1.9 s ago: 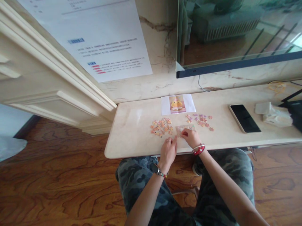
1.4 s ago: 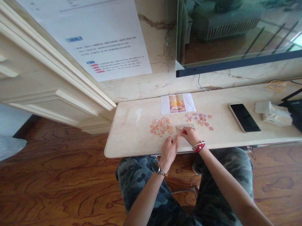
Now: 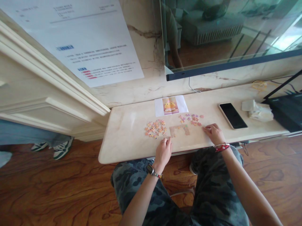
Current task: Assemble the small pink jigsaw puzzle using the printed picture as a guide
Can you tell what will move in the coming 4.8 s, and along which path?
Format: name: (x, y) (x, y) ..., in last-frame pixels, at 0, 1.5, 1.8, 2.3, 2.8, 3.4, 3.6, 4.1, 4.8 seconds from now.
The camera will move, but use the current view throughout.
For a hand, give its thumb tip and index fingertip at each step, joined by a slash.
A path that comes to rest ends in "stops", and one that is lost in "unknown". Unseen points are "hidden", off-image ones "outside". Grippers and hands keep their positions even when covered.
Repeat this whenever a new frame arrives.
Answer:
small pink jigsaw piece: (204, 128) (174, 138) stops
left hand: (172, 145)/(172, 138) (167, 143)/(172, 137) (168, 145)/(172, 140) (168, 145)/(172, 141) (168, 145)/(173, 140) (169, 141)/(173, 135) (168, 141)/(171, 135) (166, 144)/(168, 138) (167, 143)/(170, 138)
right hand: (203, 129)/(206, 129) (176, 139)/(177, 141) (175, 139)/(177, 141) (178, 140)/(175, 139) (179, 142)/(174, 139) (203, 126)/(203, 123) (202, 125)/(201, 126) (200, 125)/(200, 125) (200, 123)/(199, 120)

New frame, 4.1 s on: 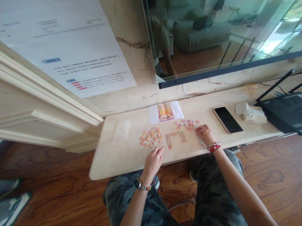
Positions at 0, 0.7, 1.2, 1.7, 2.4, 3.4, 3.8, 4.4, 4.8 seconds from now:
left hand: (162, 154)/(164, 147) (163, 153)/(166, 146) (162, 153)/(165, 147) (163, 153)/(166, 147) (166, 150)/(168, 146) (168, 148)/(170, 143) (168, 145)/(169, 138) stops
right hand: (196, 130)/(196, 130) (196, 128)/(195, 125) (196, 126)/(195, 124) (198, 123)/(198, 123) (201, 124)/(201, 124) (201, 123)/(201, 123) (201, 123)/(200, 123) (198, 125)/(196, 123) (188, 129)/(185, 128)

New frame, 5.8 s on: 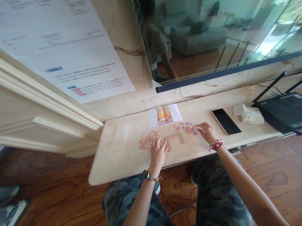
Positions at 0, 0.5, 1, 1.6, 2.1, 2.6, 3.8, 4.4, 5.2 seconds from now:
small peach-pink jigsaw piece: hidden hidden hidden hidden (189, 132) (187, 132) (183, 143) stops
right hand: (196, 129)/(194, 127) (197, 128)/(197, 127) (191, 128)/(189, 128) (195, 128)/(194, 126) (194, 131)/(193, 129) (187, 132)/(187, 131) (187, 148)/(183, 147) (188, 146)/(183, 146) (185, 145)/(182, 145)

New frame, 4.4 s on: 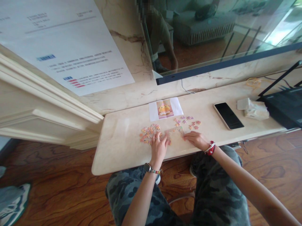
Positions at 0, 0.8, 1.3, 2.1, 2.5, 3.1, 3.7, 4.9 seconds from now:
small peach-pink jigsaw piece: hidden hidden (191, 127) (191, 128) (190, 135) (185, 141) stops
right hand: (189, 140)/(184, 140) (185, 139)/(182, 138) (199, 131)/(197, 126) (191, 128)/(190, 128) (193, 136)/(192, 136) (188, 141)/(187, 142) (187, 140)/(188, 141) (198, 130)/(198, 128)

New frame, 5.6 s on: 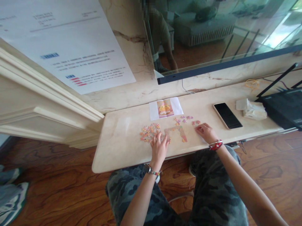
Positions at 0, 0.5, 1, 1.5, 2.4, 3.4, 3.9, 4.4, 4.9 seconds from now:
small dark pink jigsaw piece: (196, 129) (193, 134) (194, 134) (190, 140) (187, 146) (187, 145) stops
right hand: (196, 130)/(196, 130) (195, 135)/(193, 134) (195, 135)/(193, 132) (190, 140)/(191, 141) (188, 144)/(188, 145) (187, 144)/(187, 145) (186, 143)/(185, 144) (186, 144)/(185, 144) (186, 138)/(181, 131)

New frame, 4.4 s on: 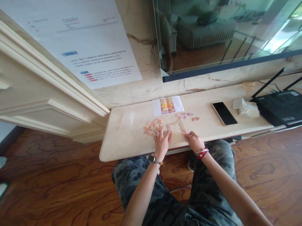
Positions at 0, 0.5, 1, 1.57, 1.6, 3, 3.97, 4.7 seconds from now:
small pink jigsaw piece: hidden (197, 119) (197, 119) (197, 119) (197, 119) (197, 118) (192, 132) (193, 131)
left hand: (171, 137)/(170, 132) (169, 137)/(169, 131) (169, 135)/(169, 132) (168, 134)/(168, 128) (168, 133)/(168, 127) (167, 133)/(167, 126) (168, 141)/(169, 134) (168, 141)/(170, 134)
right hand: (186, 137)/(185, 138) (186, 132)/(182, 126) (186, 133)/(182, 128) (185, 132)/(181, 124) (185, 132)/(180, 124) (200, 120)/(200, 118) (193, 135)/(193, 134) (193, 132)/(193, 131)

